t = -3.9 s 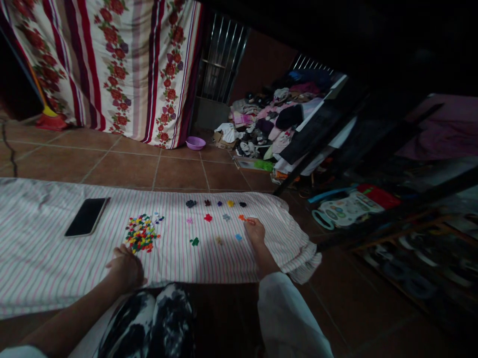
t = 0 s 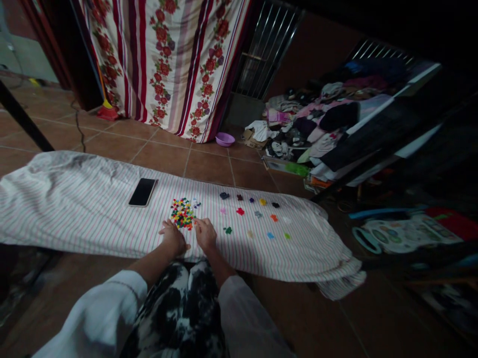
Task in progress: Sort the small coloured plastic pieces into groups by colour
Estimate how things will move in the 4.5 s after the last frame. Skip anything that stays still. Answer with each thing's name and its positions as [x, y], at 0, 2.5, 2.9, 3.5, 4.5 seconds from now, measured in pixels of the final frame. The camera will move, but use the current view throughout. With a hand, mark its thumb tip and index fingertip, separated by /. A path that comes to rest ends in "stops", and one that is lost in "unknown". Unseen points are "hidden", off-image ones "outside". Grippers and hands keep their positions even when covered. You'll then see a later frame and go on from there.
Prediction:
small orange plastic piece: [195, 221] [278, 220] [277, 218] [276, 219] [262, 212]
right hand: [198, 225]/[194, 220] [283, 219]/[279, 217] [280, 219]/[276, 217] [279, 221]/[273, 217] [261, 211]/[260, 211]

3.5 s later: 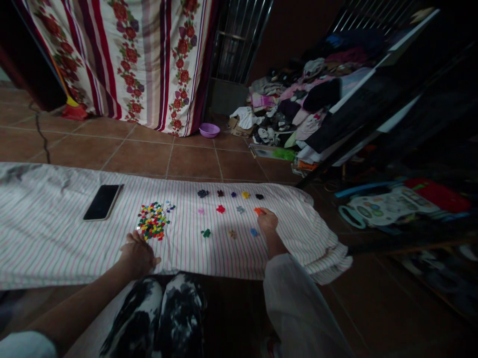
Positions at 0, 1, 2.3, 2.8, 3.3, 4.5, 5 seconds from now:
small orange plastic piece: [260, 212] [244, 207] [260, 212] [258, 210] [256, 209] hidden hidden
right hand: [262, 214]/[257, 210] [242, 206]/[241, 206] [261, 216]/[258, 210] [261, 212]/[258, 208] [254, 210]/[253, 207] [271, 233]/[267, 229] [273, 231]/[270, 227]

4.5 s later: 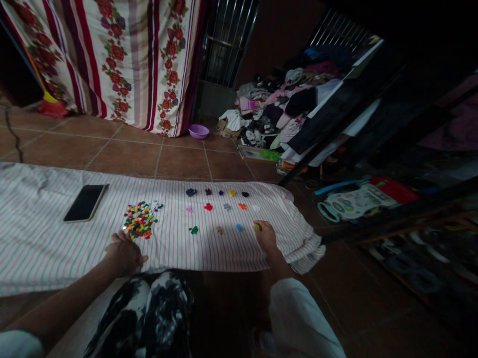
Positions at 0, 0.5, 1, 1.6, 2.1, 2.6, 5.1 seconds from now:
small orange plastic piece: hidden hidden hidden [150, 234] [150, 234] [159, 231] [246, 208]
left hand: [151, 253]/[134, 247] [152, 255]/[133, 245] [146, 253]/[130, 236] [146, 253]/[131, 234] [147, 253]/[132, 234] [145, 253]/[131, 234] [147, 255]/[130, 243]
right hand: [256, 227]/[252, 224] [257, 225]/[255, 222] [225, 210]/[221, 207] [155, 234]/[150, 232] [154, 233]/[153, 233] [160, 232]/[159, 231] [249, 210]/[247, 206]

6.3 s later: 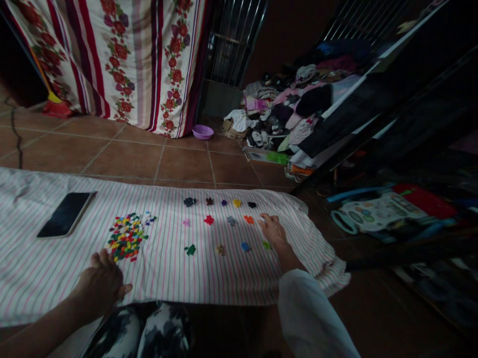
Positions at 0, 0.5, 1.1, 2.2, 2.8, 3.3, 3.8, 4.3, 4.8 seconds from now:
right hand: [261, 221]/[261, 217] [264, 220]/[263, 219] [264, 221]/[264, 218] [250, 212]/[247, 210] [190, 227]/[188, 218] [185, 226]/[183, 220] [184, 226]/[180, 221] [183, 227]/[181, 220] [206, 219]/[202, 216]

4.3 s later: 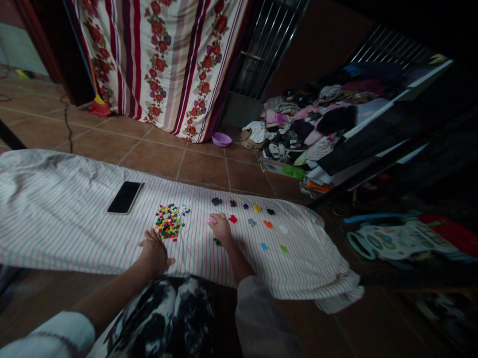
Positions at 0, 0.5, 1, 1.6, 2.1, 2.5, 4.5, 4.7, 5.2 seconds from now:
left hand: [172, 258]/[160, 235] [171, 257]/[159, 235] [171, 257]/[159, 235] [171, 257]/[160, 235] [171, 256]/[159, 235] [171, 256]/[159, 235] [168, 258]/[162, 245] [187, 268]/[191, 255] [218, 347]/[220, 319]
right hand: [211, 222]/[209, 216] [231, 219]/[228, 215] [230, 218]/[230, 214] [227, 220]/[225, 218] [228, 219]/[225, 216] [249, 219]/[247, 215] unknown

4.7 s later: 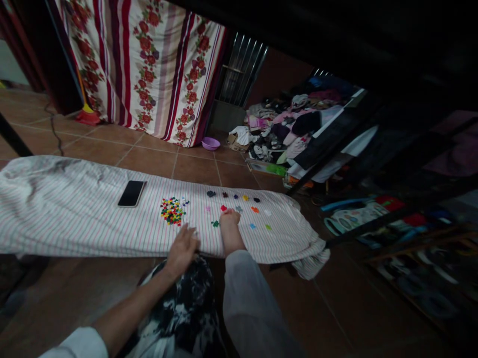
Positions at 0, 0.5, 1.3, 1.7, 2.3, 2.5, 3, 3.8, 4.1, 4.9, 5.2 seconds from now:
small lime green plastic piece: hidden hidden hidden [184, 212] [183, 213] [183, 213] [184, 211] [186, 212] [189, 213] [256, 220] [268, 227]
left hand: [194, 239]/[195, 232] [223, 267]/[222, 257] [158, 220]/[154, 209] [157, 216]/[156, 210] [158, 215]/[158, 210] stops

